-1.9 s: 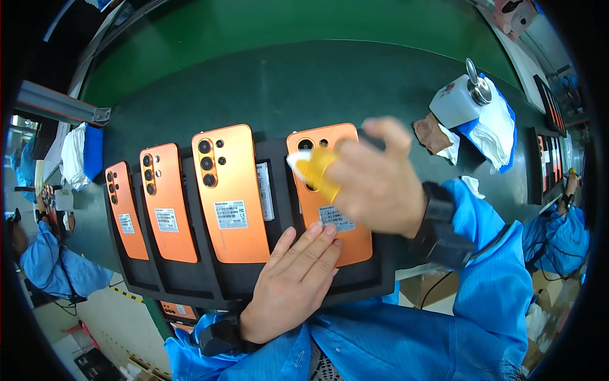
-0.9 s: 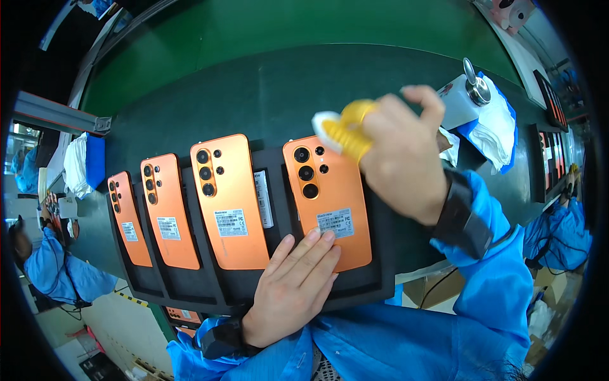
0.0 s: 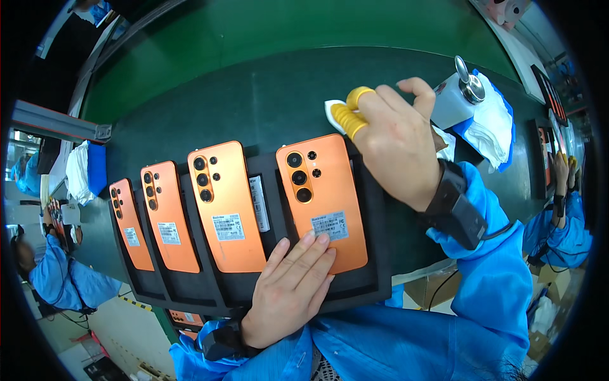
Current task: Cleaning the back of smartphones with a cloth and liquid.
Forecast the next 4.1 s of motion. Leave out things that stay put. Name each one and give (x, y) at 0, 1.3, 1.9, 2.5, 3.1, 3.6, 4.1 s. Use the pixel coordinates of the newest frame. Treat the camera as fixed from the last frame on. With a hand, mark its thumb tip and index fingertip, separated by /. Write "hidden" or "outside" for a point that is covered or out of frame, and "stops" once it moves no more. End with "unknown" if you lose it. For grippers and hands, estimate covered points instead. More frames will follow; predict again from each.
small white wiping cloth: (334, 113) (315, 102) (359, 142) (478, 84) (215, 187) (216, 194) (209, 156)
right hand: (352, 138)/(352, 140) (336, 119)/(338, 121) (377, 155)/(379, 158) (499, 110)/(494, 96) (241, 201)/(236, 196) (243, 192)/(226, 178) (234, 165)/(239, 167)

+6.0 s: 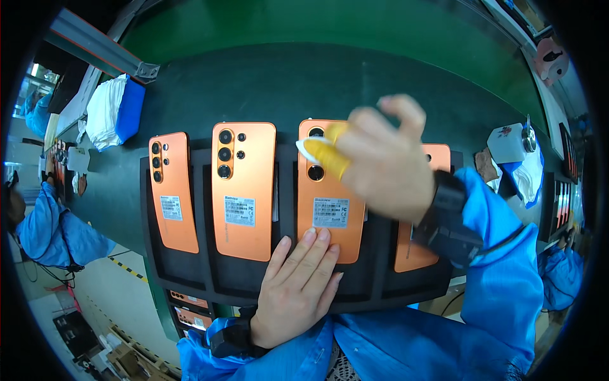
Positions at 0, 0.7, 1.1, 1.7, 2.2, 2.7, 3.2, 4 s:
small white wiping cloth: (307, 150) (329, 129) (357, 116) (337, 124) (369, 116) (239, 171) (248, 164) (236, 159)
right hand: (332, 160)/(339, 154) (347, 166)/(345, 158) (380, 142)/(379, 141) (360, 142)/(363, 142) (402, 128)/(384, 114) (273, 178)/(271, 175) (278, 177)/(265, 169) (265, 157)/(269, 157)

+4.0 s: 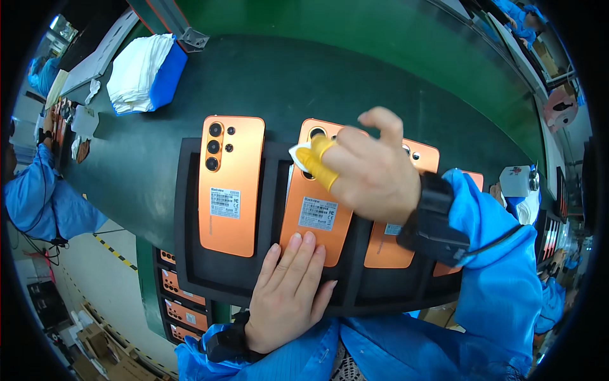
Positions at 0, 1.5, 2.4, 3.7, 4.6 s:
small white wiping cloth: (299, 155) (331, 111) (353, 137) (224, 113) (242, 130)
right hand: (332, 159)/(335, 161) (344, 139)/(344, 130) (369, 164)/(366, 159) (252, 128)/(255, 131) (268, 136)/(254, 133)

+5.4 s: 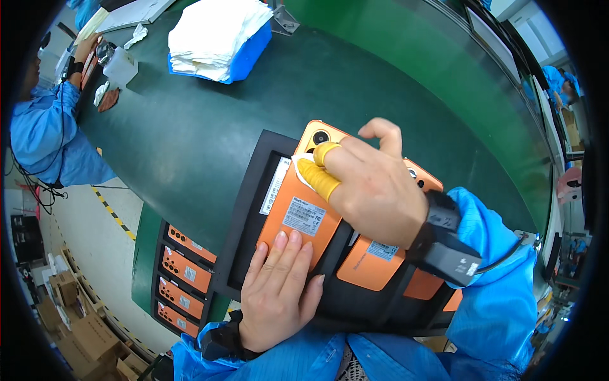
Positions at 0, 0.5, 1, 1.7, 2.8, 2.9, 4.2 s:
small white wiping cloth: (302, 168) (302, 169) (348, 91) (344, 160) (353, 128) (344, 133) (274, 200)
right hand: (334, 181)/(323, 176) (338, 182)/(332, 177) (363, 117)/(361, 117) (361, 177)/(363, 172) (378, 148)/(369, 139) (370, 151)/(359, 141) (298, 229)/(297, 223)

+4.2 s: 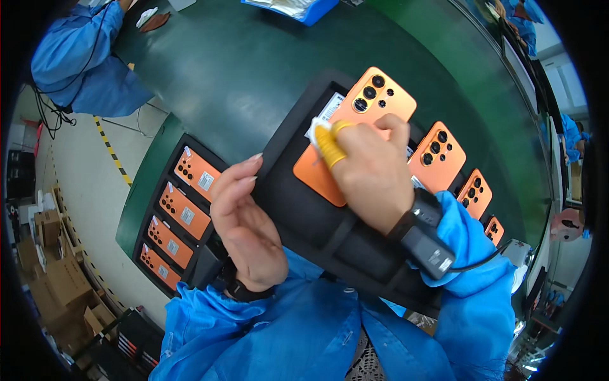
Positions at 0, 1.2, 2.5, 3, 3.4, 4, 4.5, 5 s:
small white wiping cloth: (318, 131) (405, 204) (467, 271) (464, 293) (478, 283) (483, 287) stops
black foam tray of four orange phones: (411, 195) (411, 195) (411, 195) (411, 195) (411, 195) (410, 233) (410, 237) (402, 233)
left hand: (233, 241)/(249, 177) (215, 213)/(249, 165) (200, 177)/(233, 142) (224, 153)/(249, 128) (259, 147)/(243, 124) (254, 167)/(255, 162) (248, 173)/(249, 167) (255, 185)/(254, 178)
right hand: (335, 164)/(334, 159) (402, 225)/(402, 207) (457, 281)/(458, 270) (443, 309)/(443, 306) (469, 300)/(481, 287) (461, 288)/(467, 281) stops

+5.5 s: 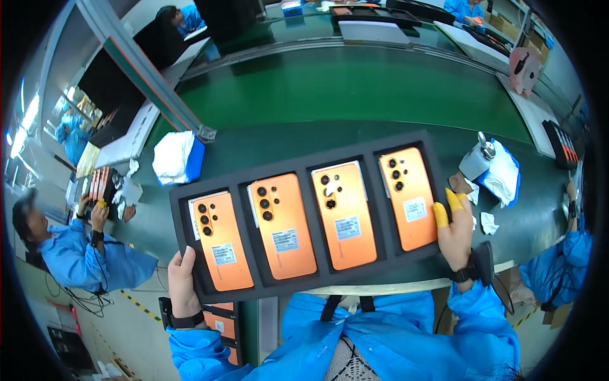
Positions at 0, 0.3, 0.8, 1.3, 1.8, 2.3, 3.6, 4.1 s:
black foam tray of four orange phones: (314, 221) (305, 173) (360, 94) (391, 80) stops
black foam tray of four orange phones: (222, 331) (222, 331) (222, 331) (222, 331) (222, 331) (214, 333) (237, 339) (176, 294)
left hand: (188, 247)/(198, 245) (184, 204)/(198, 207) (254, 97)/(253, 97) (289, 96)/(272, 86) (156, 217)/(151, 216) (248, 324)/(238, 327) (222, 379)/outside (175, 323)/(186, 315)
right hand: (441, 206)/(447, 192) (400, 198)/(413, 167) (378, 221)/(372, 201) (372, 234)/(365, 223) (378, 231)/(370, 224) (391, 227)/(383, 219) (264, 308)/(269, 292) (216, 348)/(217, 314)

